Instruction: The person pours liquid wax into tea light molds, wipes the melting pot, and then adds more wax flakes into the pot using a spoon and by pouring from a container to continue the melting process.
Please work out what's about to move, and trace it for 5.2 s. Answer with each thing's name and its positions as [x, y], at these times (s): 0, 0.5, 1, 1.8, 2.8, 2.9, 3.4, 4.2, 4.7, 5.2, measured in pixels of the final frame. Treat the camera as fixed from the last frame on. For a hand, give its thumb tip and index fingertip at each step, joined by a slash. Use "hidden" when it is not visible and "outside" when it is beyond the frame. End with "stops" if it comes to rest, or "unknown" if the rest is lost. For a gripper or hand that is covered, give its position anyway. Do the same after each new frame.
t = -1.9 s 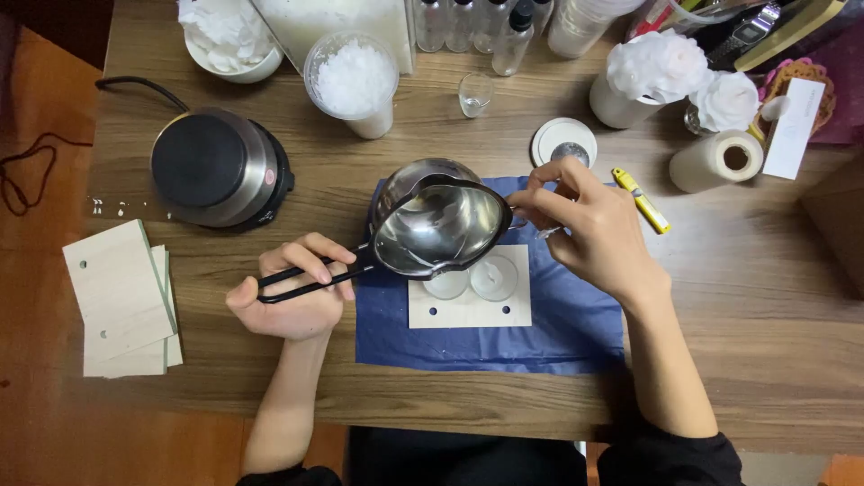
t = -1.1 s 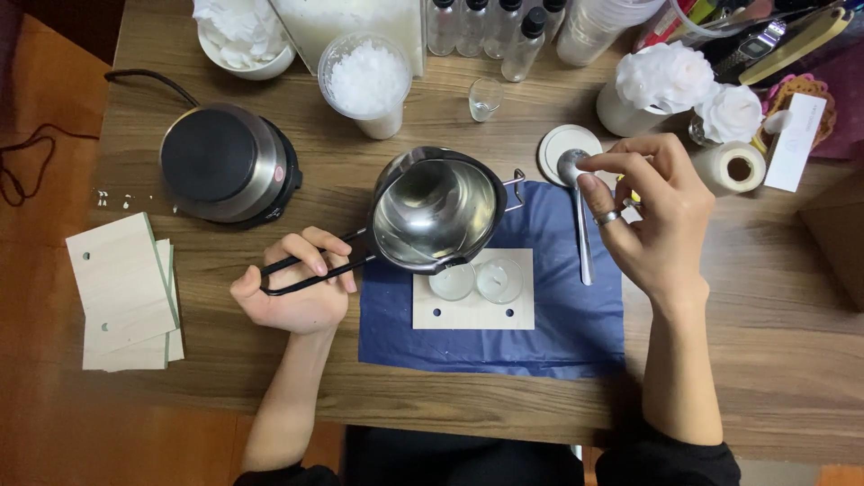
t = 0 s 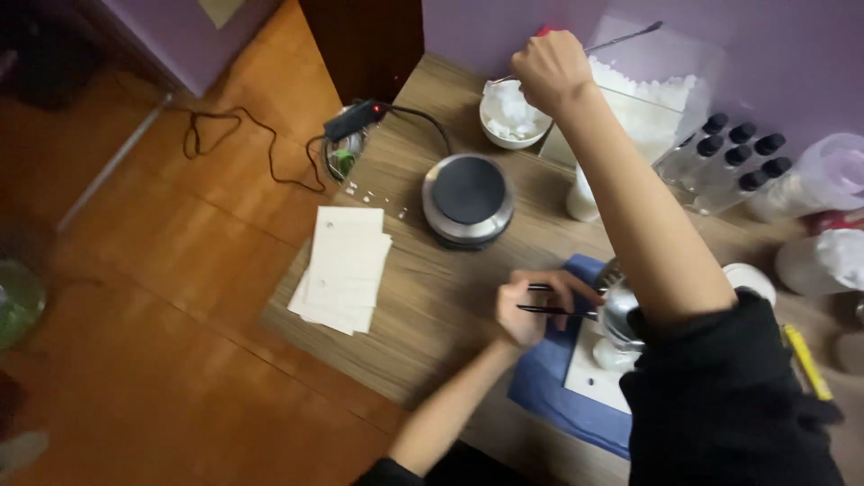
steel melting pot with black handle: [618, 308] [630, 311] [678, 313] [659, 286] [678, 288] [677, 288] [679, 289] [667, 289] [642, 278] [645, 280]
thin metal stirring spatula: [624, 38] [641, 18] [697, 103] [826, 301] [737, 300] [739, 301] [732, 298] [725, 314] [724, 312] [822, 327]
crumpled white tissue: [508, 103] [531, 88] [575, 141] [680, 268] [638, 278] [639, 279] [623, 292] [614, 296] [613, 319] [716, 318]
left hand: [532, 288]/[562, 316] [543, 290]/[579, 328] [495, 301]/[561, 327] [510, 317]/[546, 332] [553, 334]/[559, 341] [551, 334]/[558, 341] [549, 330]/[553, 337] [519, 312]/[532, 324] [483, 283]/[508, 301] [481, 301]/[506, 318]
right hand: [539, 78]/[539, 85] [539, 51]/[544, 54] unknown

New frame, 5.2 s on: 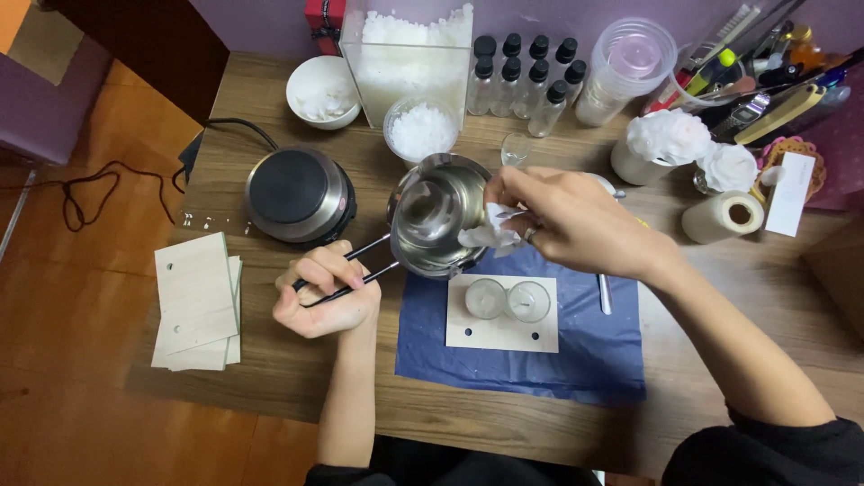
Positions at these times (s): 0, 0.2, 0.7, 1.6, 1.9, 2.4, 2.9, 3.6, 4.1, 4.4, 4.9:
steel melting pot with black handle: [440, 216] [444, 218] [443, 227] [443, 228] [436, 227] [413, 211] [408, 210] [396, 205] [366, 223] [354, 252] [326, 275]
thin metal stirring spatula: [567, 205] [555, 211] [541, 217] [521, 220] [517, 220] [565, 231] [544, 273] [514, 259] [521, 184] [457, 106] [325, 65]
crumpled white tissue: [491, 229] [471, 229] [456, 241] [439, 267] [441, 270] [491, 254] [456, 277] [435, 274] [476, 160] [452, 101] [314, 69]
left hand: [277, 296]/[324, 300] [282, 300]/[329, 303] [290, 304]/[333, 306] [279, 289]/[322, 297] [271, 285]/[314, 292] [244, 285]/[288, 292] [237, 302]/[284, 305] [226, 296]/[272, 297] [190, 328]/[244, 328] [169, 369]/[230, 365] [158, 398]/[215, 393]
right hand: [505, 232]/[505, 213] [481, 236]/[486, 214] [480, 243]/[476, 248] [466, 276]/[467, 273] [468, 271]/[461, 271] [510, 258]/[514, 259] [467, 293]/[461, 288] [438, 281]/[440, 280] [471, 164]/[481, 159] [436, 98]/[439, 97] [340, 60]/[315, 59]

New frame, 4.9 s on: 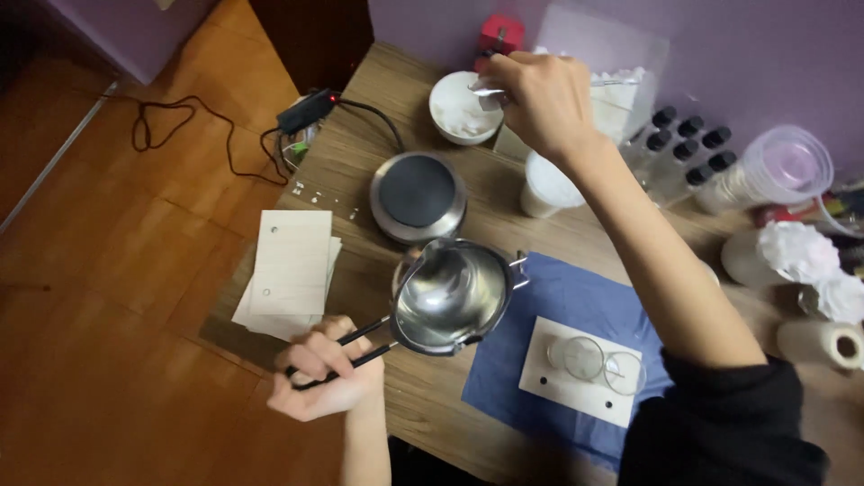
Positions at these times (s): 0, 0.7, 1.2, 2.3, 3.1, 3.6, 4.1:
steel melting pot with black handle: [450, 296] [420, 287] [464, 282] [473, 293] [493, 303] [489, 300] [498, 292]
thin metal stirring spatula: [497, 93] [571, 32] [844, 335] [714, 362] [717, 371] [768, 350] [776, 325]
crumpled white tissue: [486, 94] [463, 107] stops
steel spoon: outside outside outside outside outside outside [734, 352]
left hand: [275, 372]/[321, 381] [266, 355]/[306, 362] [317, 328]/[345, 338] [340, 339]/[357, 352] [347, 339]/[366, 358] [346, 335]/[366, 350] [349, 320]/[369, 340]
right hand: [512, 92]/[490, 85] [489, 60]/[499, 69] [665, 316]/[711, 320] [614, 397]/[634, 340] [612, 402]/[635, 344] [674, 337]/[706, 295] [659, 295]/[714, 286]

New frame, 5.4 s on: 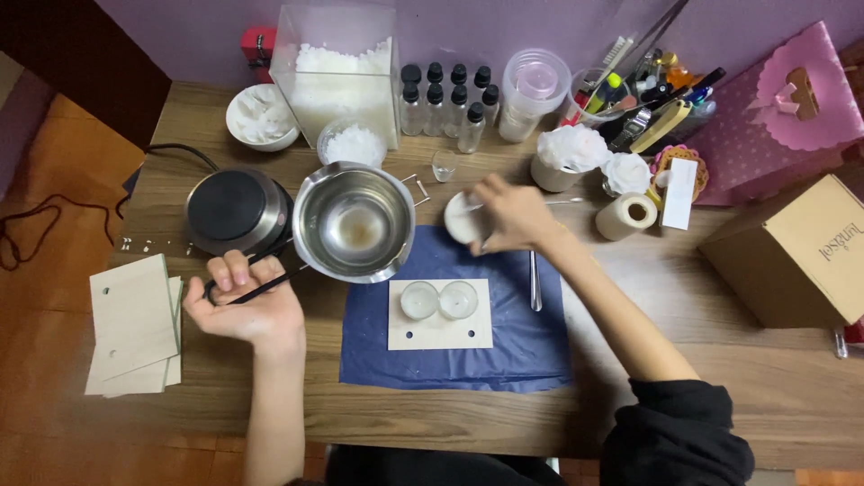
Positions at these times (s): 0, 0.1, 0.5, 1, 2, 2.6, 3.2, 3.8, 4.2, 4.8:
steel melting pot with black handle: [354, 223] [368, 217] [412, 208] [436, 219] stops
thin metal stirring spatula: [547, 203] [521, 204] [542, 210] [603, 263] [594, 278] [565, 246] [588, 201] [564, 178] [532, 181] [489, 196]
round white coaster: [466, 219] [449, 232] hidden hidden hidden hidden hidden hidden hidden hidden
plastic cup of wax flakes: [352, 146] [352, 146] [352, 146] [352, 146] [352, 146] [352, 146] [352, 146] [353, 151] [354, 142] [412, 178]
left hand: [188, 278]/[222, 293] [205, 269]/[236, 283] [267, 229]/[291, 245] [313, 223]/[334, 240] [301, 238]/[312, 219] [546, 476]/[486, 359] [498, 301]/[459, 281] [376, 179]/[320, 135] [380, 171]/[324, 118] [415, 215]/[403, 137]
right hand: [472, 253]/[475, 198] [460, 266]/[455, 214] [472, 256]/[474, 206] [528, 270]/[548, 257] [528, 274]/[546, 276] [556, 236]/[549, 244] [639, 180]/[609, 191] [597, 159]/[580, 171] [549, 167]/[542, 180] [508, 200]/[493, 205]

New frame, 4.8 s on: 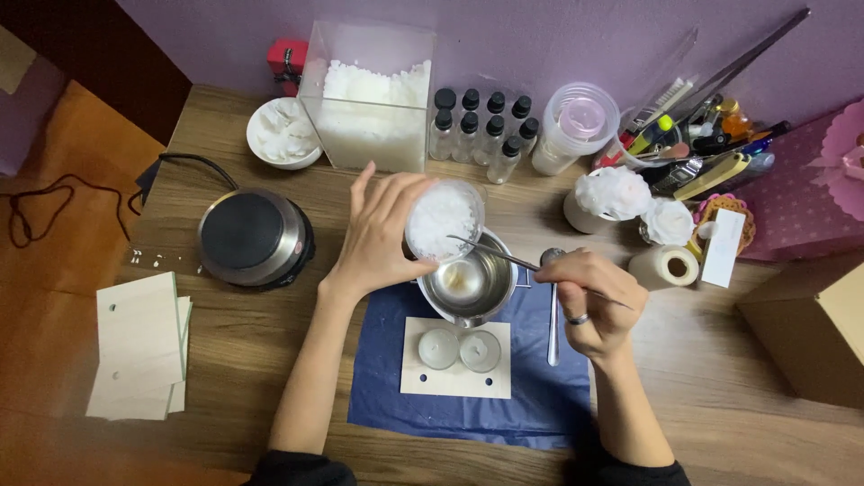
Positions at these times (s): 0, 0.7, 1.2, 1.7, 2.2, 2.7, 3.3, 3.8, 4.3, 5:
thin metal stirring spatula: [533, 267] [526, 257] [488, 261] [488, 267] [482, 271] [481, 276] [489, 277] [491, 280] [498, 276] [495, 267]
right hand: [556, 279]/[535, 276] [543, 261]/[524, 263] [495, 291]/[490, 274] [495, 304]/[487, 284] [487, 300]/[480, 282] [485, 298]/[479, 286] [493, 300]/[484, 288] [499, 303]/[489, 293] [514, 299]/[497, 286] [512, 291]/[495, 277]

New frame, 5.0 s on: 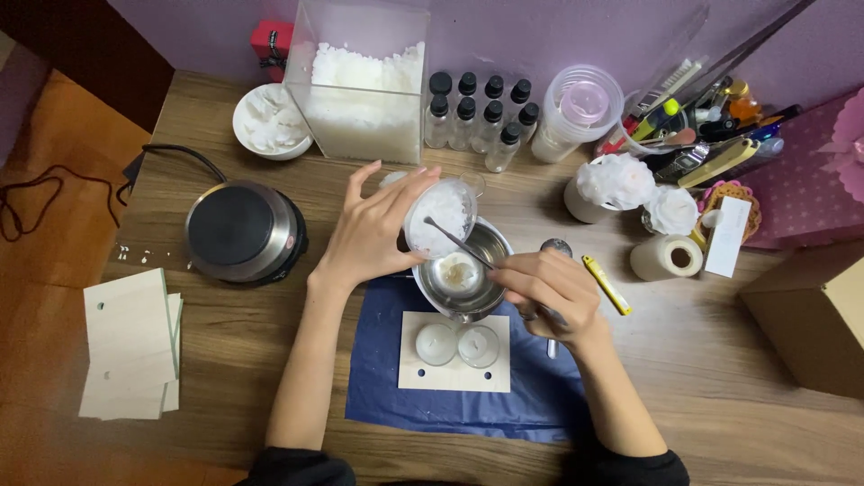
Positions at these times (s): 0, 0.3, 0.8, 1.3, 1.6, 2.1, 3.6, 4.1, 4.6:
thin metal stirring spatula: [490, 267] [491, 267] [486, 261] [508, 273] [497, 253] [514, 258] [502, 271] [500, 277] [483, 289]
right hand: [508, 293]/[490, 278] [505, 290]/[490, 276] [501, 283]/[487, 271] [520, 292]/[505, 282] [505, 273]/[496, 261] [518, 280]/[512, 265] [505, 304]/[503, 288] [502, 306]/[499, 291] [499, 322]/[481, 303]

